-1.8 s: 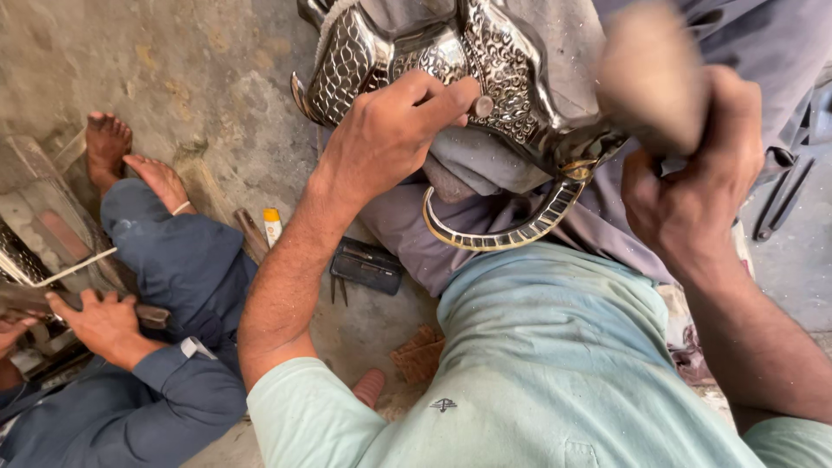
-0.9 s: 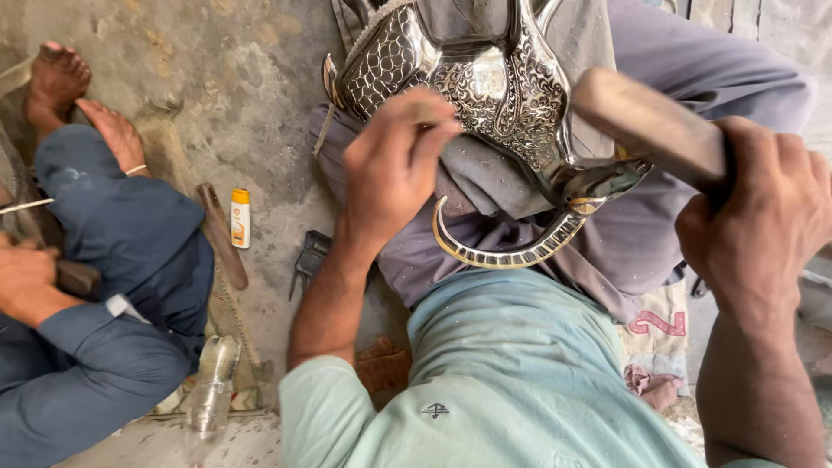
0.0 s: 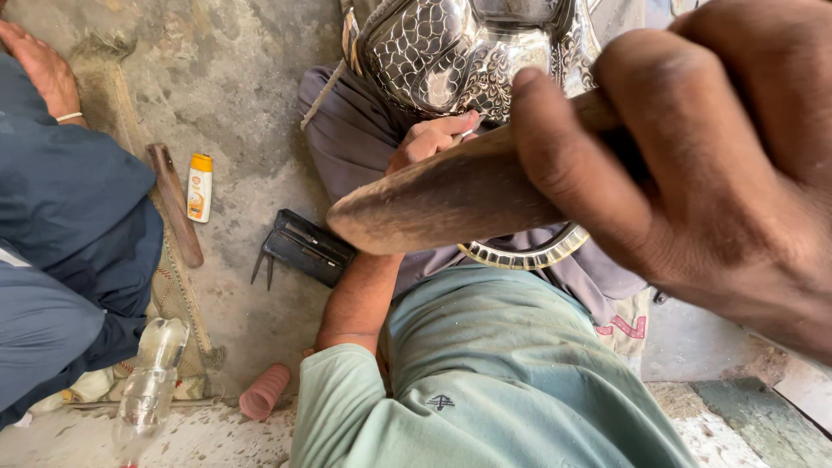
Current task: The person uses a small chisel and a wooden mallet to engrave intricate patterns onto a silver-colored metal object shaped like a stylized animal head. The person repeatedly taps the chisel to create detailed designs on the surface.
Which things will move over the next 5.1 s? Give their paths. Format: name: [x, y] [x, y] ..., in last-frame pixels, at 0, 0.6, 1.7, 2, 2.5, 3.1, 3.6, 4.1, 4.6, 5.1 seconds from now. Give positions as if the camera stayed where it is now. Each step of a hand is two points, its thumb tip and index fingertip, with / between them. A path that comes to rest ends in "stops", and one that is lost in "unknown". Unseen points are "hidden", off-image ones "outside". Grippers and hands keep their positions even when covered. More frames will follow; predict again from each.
wooden mallet stick: [514, 175] [505, 154] [478, 235] [500, 171] [504, 157] [524, 197] [507, 257] [516, 204] [510, 163] [528, 180]
small chisel: [462, 137] hidden [435, 157] [428, 152] [431, 153] [434, 154] [437, 158] [424, 166] [428, 167] [432, 168]
left hand: [473, 134]/[450, 127] [486, 143]/[465, 127] [467, 144]/[439, 138] [458, 133]/[438, 141] [463, 144]/[437, 139] [465, 137]/[439, 131] [473, 140]/[442, 133] [459, 138]/[428, 147] [459, 136]/[423, 147] [457, 134]/[429, 153]
right hand: [589, 120]/[547, 76] [548, 137]/[519, 96] [518, 139]/[506, 93] [559, 157]/[561, 107] [585, 94]/[536, 69] [607, 112]/[567, 80] [596, 125]/[553, 81] [598, 124]/[552, 87] [602, 107]/[558, 76] [559, 149]/[550, 94]

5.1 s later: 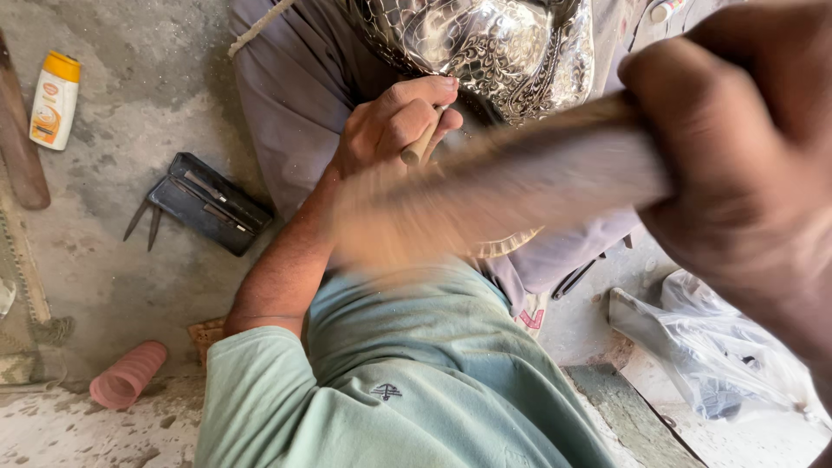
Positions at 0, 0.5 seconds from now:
wooden mallet stick: [566, 169] [559, 150]
small chisel: [424, 137] [437, 118]

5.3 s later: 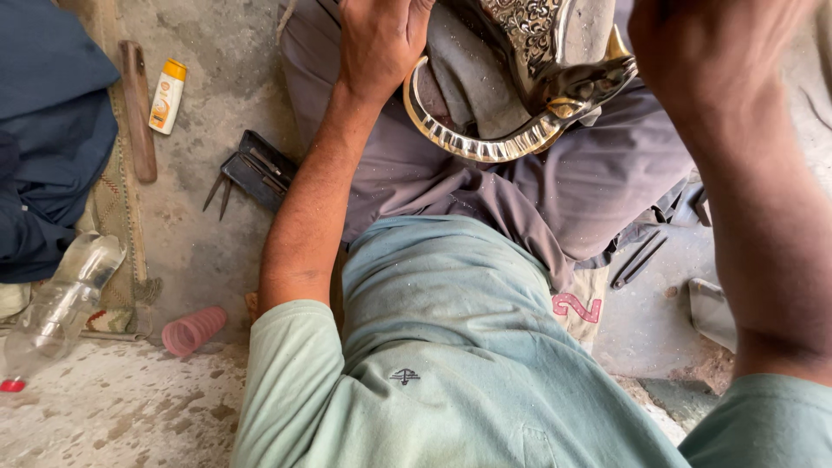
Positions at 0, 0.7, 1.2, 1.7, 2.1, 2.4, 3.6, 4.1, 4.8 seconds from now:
wooden mallet stick: hidden hidden outside [710, 130] [810, 54] [749, 25] outside outside [715, 12]

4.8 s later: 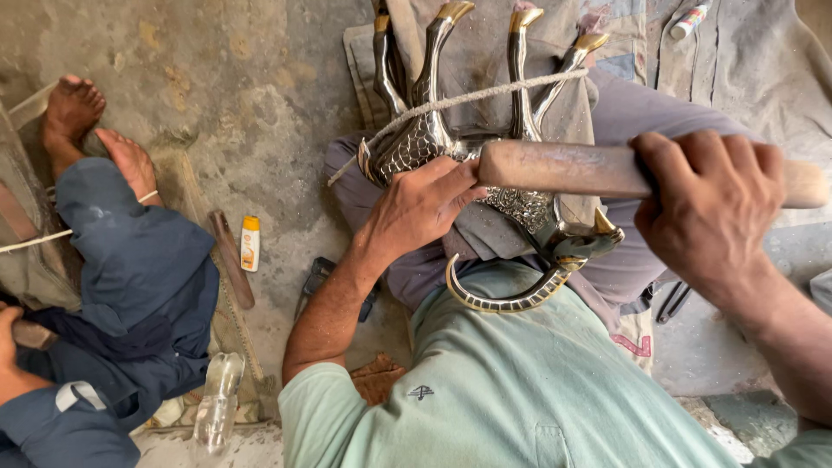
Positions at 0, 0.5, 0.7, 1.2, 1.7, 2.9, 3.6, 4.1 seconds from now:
wooden mallet stick: [624, 172] [622, 154] [595, 153] [442, 244] [459, 216] [471, 200] [468, 222] [476, 205]
small chisel: [434, 181] [396, 183] [411, 209] [421, 207] [417, 209] hidden [425, 212] hidden
left hand: [483, 192]/[485, 161] [424, 182]/[408, 175] [434, 196]/[418, 196] [445, 183]/[439, 184] [453, 202]/[447, 190] [460, 214]/[444, 193] [457, 210]/[447, 185] [471, 210]/[447, 184]
right hand: [665, 176]/[659, 143] [672, 164]/[658, 124] [636, 153]/[634, 103] [481, 214]/[442, 172] [478, 169]/[491, 154] [513, 165]/[554, 157] [513, 170]/[528, 155] [528, 145]/[500, 125]

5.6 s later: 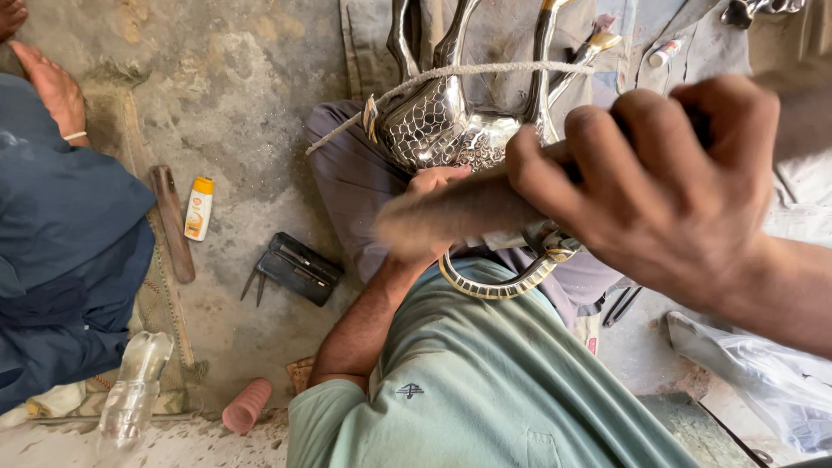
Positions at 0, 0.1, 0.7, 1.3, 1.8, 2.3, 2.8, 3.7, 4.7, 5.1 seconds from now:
wooden mallet stick: [514, 195] [513, 226] [525, 211] [548, 189] [667, 192] [634, 227] [622, 248] [677, 245] [620, 221] [672, 209]
small chisel: hidden [439, 196] [439, 195] [471, 175] [505, 154] [531, 182] [536, 182] [545, 184] [545, 160] [520, 152]
left hand: [471, 184]/[457, 164] [467, 184]/[452, 164] [461, 184]/[448, 170] [467, 189]/[465, 177] [511, 181]/[519, 140] [518, 190]/[542, 170] [521, 192]/[549, 173] [525, 190]/[554, 171] [535, 177]/[556, 148] [522, 175]/[521, 142]
right hand: [538, 165]/[541, 139] [540, 165]/[533, 136] [547, 158]/[548, 134] [595, 159]/[599, 135] [613, 247]/[645, 234] [611, 272]/[663, 235] [633, 265]/[665, 238] [636, 263]/[684, 246] [635, 265]/[656, 231] [681, 250]/[722, 215]

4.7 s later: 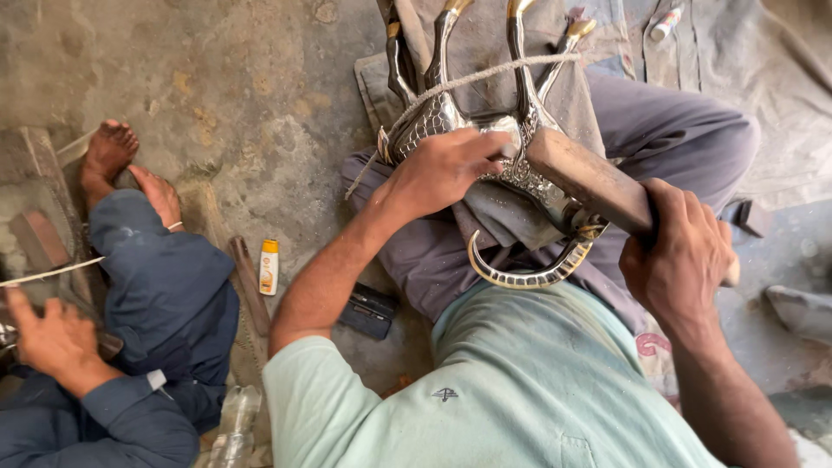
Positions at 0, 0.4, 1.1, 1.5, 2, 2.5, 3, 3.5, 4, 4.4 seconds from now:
wooden mallet stick: [611, 192] [632, 161] [604, 129] [519, 163] [489, 172] [483, 153] [658, 82] [718, 158] [709, 169] [659, 134]
small chisel: [504, 151] [482, 151] [422, 191] [429, 195] [437, 198] [393, 205] [350, 212] [373, 223] [397, 231] [417, 216]
left hand: [503, 169]/[509, 138] [492, 171]/[479, 142] [441, 187]/[426, 184] [467, 207]/[448, 187] [452, 196]/[447, 189] [456, 193]/[452, 187] [356, 205]/[344, 206] [383, 219]/[359, 215] [417, 217]/[386, 215] [435, 202]/[411, 205]
right hand: [645, 234]/[648, 192] [661, 200]/[674, 150] [667, 130]/[645, 97] [544, 130]/[522, 99] [506, 129]/[498, 109] [490, 117]/[489, 93] [686, 117]/[702, 100] [675, 195]/[695, 192] [666, 210]/[690, 205] [649, 169]/[701, 135]

